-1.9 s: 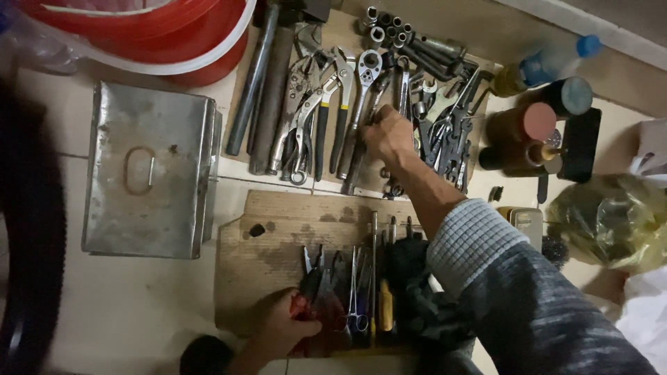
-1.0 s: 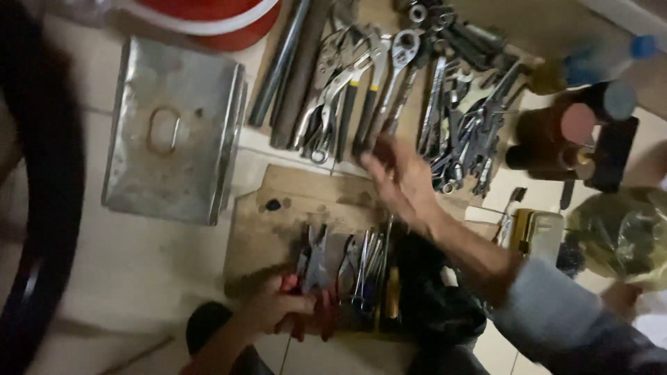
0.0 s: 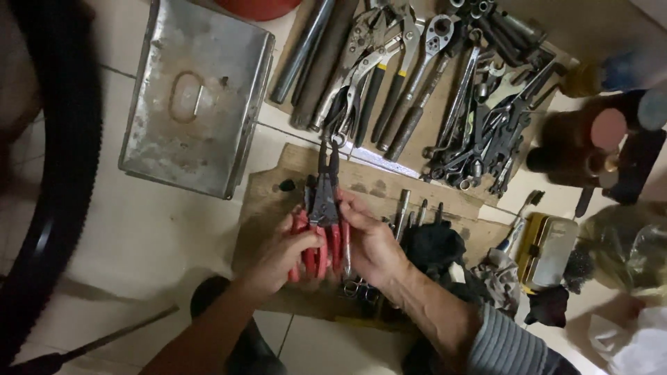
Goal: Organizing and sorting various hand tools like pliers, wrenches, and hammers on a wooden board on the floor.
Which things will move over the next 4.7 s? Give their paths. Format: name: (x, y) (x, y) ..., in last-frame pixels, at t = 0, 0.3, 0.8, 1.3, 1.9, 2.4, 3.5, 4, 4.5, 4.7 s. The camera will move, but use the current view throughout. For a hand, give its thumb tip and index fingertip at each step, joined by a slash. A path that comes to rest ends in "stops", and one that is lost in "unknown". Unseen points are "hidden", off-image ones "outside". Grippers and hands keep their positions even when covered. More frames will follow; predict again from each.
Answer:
red-handled long-nose pliers: (331, 214) (336, 188) (368, 191) (375, 194) (408, 75) (415, 75) (392, 79) stops
red-handled snap-ring pliers: (324, 221) (319, 220) (320, 217) (339, 221) (367, 110) stops
red-handled cutting pliers: (302, 224) (300, 216) (297, 218) (305, 225) (305, 246) (299, 250) (323, 232) (406, 85) stops
left hand: (322, 238)/(318, 220) (324, 233)/(315, 220) (328, 226)/(321, 215) (324, 222)/(333, 220) (322, 249)/(324, 234) (316, 249)/(319, 237) (336, 220)/(349, 210) (337, 243)/(345, 245) (345, 267)/(341, 269) (357, 279)/(351, 277)
right hand: (344, 203)/(334, 195) (345, 194)/(342, 184) (348, 215)/(362, 198) (355, 220)/(359, 201) (396, 96)/(400, 81) (413, 91)/(432, 63) (336, 265)/(339, 219) (406, 97)/(419, 88) (405, 253)/(417, 258) (414, 311)/(421, 288)

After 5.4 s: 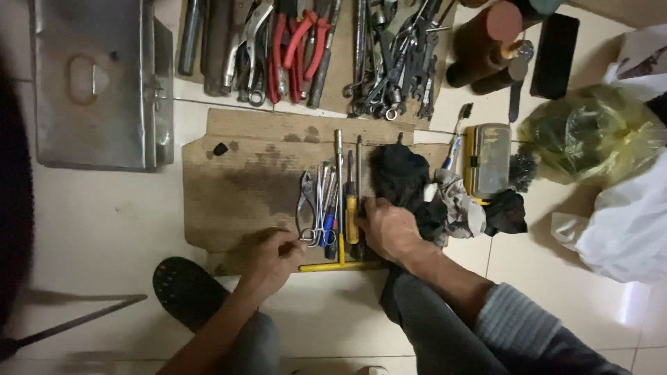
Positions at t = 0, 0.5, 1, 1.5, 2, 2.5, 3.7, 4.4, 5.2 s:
yellow-handled screwdriver: (352, 208) (345, 201) (330, 193) (312, 178) (301, 166) (301, 168) (324, 128) (338, 46) (338, 46)
long green-handled screwdriver: (360, 203) (354, 198) (352, 197) (331, 180) (339, 76) (339, 66) (334, 57) stops
left hand: (305, 250)/(299, 240) (349, 230)/(336, 222) (334, 207)/(338, 210) (321, 198)/(323, 199) (309, 190)/(310, 190) (309, 193)/(312, 192) (318, 187)/(318, 179) (318, 216)/(318, 214) (320, 220)/(296, 198)
right hand: (361, 224)/(369, 208) (354, 229)/(366, 199) (342, 195)/(342, 172) (319, 178)/(322, 155) (324, 66)/(330, 55) (332, 58)/(339, 42) (320, 145)/(319, 150) (364, 130)/(371, 139) (338, 212)/(341, 211)

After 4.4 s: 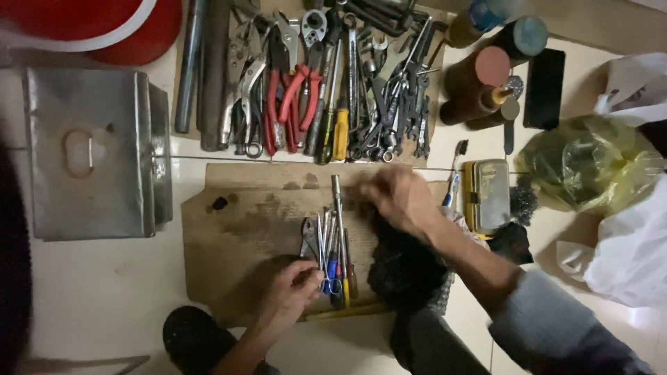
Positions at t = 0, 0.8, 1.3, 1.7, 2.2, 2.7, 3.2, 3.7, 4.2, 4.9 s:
yellow T-handle socket wrench: (342, 250) (338, 249) (342, 245) (342, 214) (343, 135) (358, 98) (355, 84) (329, 84) (306, 82) (278, 73)
steel ring-handled forceps: (322, 257) (322, 257) (296, 253) (293, 256) (297, 257) (297, 253) (299, 250) (294, 252) (288, 249) (284, 247)
left hand: (320, 272)/(320, 266) (323, 271)/(297, 248) (305, 268)/(296, 264) (300, 275)/(292, 266) (302, 271)/(287, 277) (301, 272)/(284, 278) (301, 270)/(285, 280) (299, 269)/(283, 281) stops
right hand: (362, 186)/(370, 192) (340, 256)/(343, 254) (337, 245)/(340, 250) (339, 211)/(336, 217) (342, 127)/(334, 137) (356, 87)/(348, 94) (352, 68)/(343, 79) (330, 65)/(321, 75) (305, 67)/(294, 79) (280, 61)/(279, 59)

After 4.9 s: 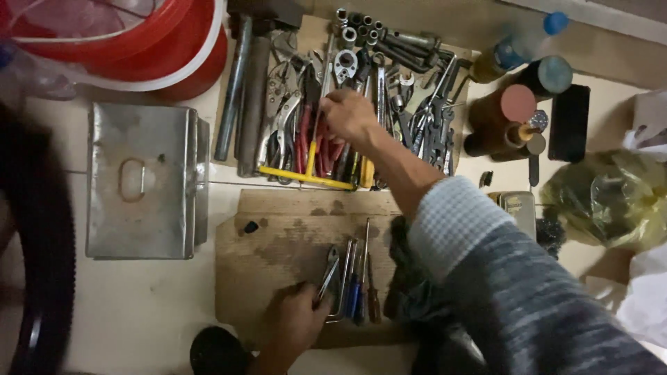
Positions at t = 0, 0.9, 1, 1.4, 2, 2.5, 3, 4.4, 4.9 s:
yellow T-handle socket wrench: (319, 112) (294, 98) (293, 98) (299, 106) (296, 115) stops
small steel slip-joint pliers: (330, 271) (328, 269) (329, 269) (323, 278) (329, 255) (348, 256) (367, 188) (332, 135) (332, 135)
steel ring-handled forceps: (327, 279) (323, 280) (324, 280) (318, 290) (320, 278) (326, 276) (325, 285) (317, 283) (340, 294)
left hand: (329, 296)/(311, 310) (326, 294)/(308, 309) (327, 294)/(309, 309) (323, 301)/(313, 313) (329, 285)/(341, 285) (332, 284)/(342, 280) (330, 292)/(337, 289) (325, 294)/(326, 289) (345, 310)/(331, 307)
right hand: (323, 103)/(320, 100) (329, 166)/(312, 170) (321, 166)/(309, 173) (334, 192)/(308, 168) (332, 277)/(323, 256) (343, 271)/(341, 275) (360, 182)/(361, 180) (360, 309)/(376, 305) (356, 307)/(374, 285)

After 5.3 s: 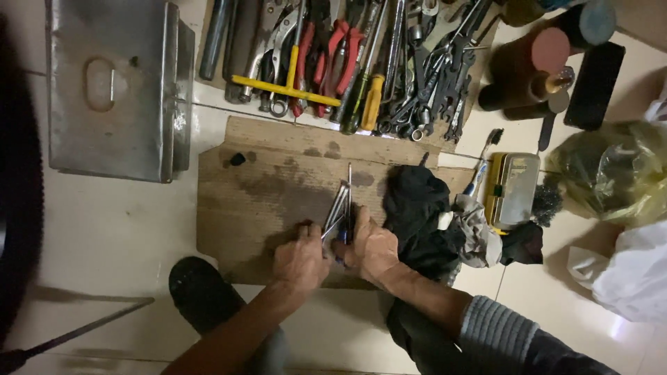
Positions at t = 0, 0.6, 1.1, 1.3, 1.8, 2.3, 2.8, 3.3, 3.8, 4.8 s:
steel ring-handled forceps: (325, 234) (325, 217) (318, 233) (314, 238) (320, 248) (323, 249) (316, 244) (317, 240) (316, 240) (308, 243)
pair of long steel hex keys: (336, 210) (315, 209) (320, 218) (321, 213) (317, 220) (323, 224) (311, 221) (307, 215) (305, 217) (302, 227)
bunch of small blue, black and brown screwdrivers: (348, 229) (349, 223) (357, 229) (357, 224) (347, 225) (347, 218) (348, 218) (342, 211) (342, 220) (362, 101)
left hand: (326, 252)/(317, 240) (314, 246)/(305, 235) (316, 252)/(304, 254) (314, 252)/(320, 249) (339, 259)/(333, 263) (343, 262)/(340, 265) (333, 247)/(333, 252) (340, 233)/(323, 240) (333, 249)/(334, 250) (321, 252)/(324, 258)
right hand: (340, 252)/(362, 209) (347, 261)/(358, 223) (356, 244)/(359, 233) (356, 236)/(353, 213) (346, 229)/(338, 212) (347, 222)/(337, 215) (346, 224)/(346, 218) (332, 217)/(336, 223) (331, 233)/(336, 230) (348, 90)/(353, 92)

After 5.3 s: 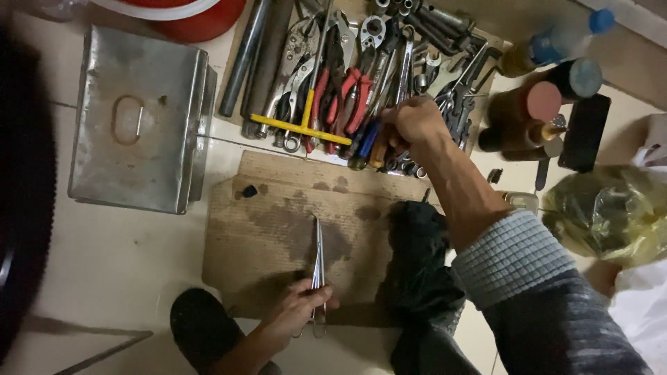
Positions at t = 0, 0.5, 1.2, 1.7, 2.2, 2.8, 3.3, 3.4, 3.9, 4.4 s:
steel ring-handled forceps: (318, 277) (320, 276) (319, 268) (322, 271) (308, 254) (316, 256) (344, 222) (342, 231) (342, 233) (356, 213)
pair of long steel hex keys: (321, 261) (323, 261) (321, 245) (331, 242) (333, 243) (326, 256) (352, 216) (351, 224) (349, 227) (363, 208)
left hand: (330, 287)/(333, 292) (332, 287)/(335, 293) (329, 275)/(340, 274) (333, 279)/(347, 283) (312, 246)/(323, 244) (322, 242)/(338, 243) (326, 244)/(347, 252) (329, 246)/(352, 261) (338, 252)/(349, 261) (332, 251)/(356, 265)
right hand: (385, 111)/(384, 119) (382, 113)/(383, 103) (386, 138)/(382, 145) (324, 250)/(328, 256) (325, 239)/(328, 248) (317, 262)/(318, 256) (338, 225)/(348, 224) (337, 229)/(347, 229) (337, 235)/(341, 229) (352, 211)/(357, 210)

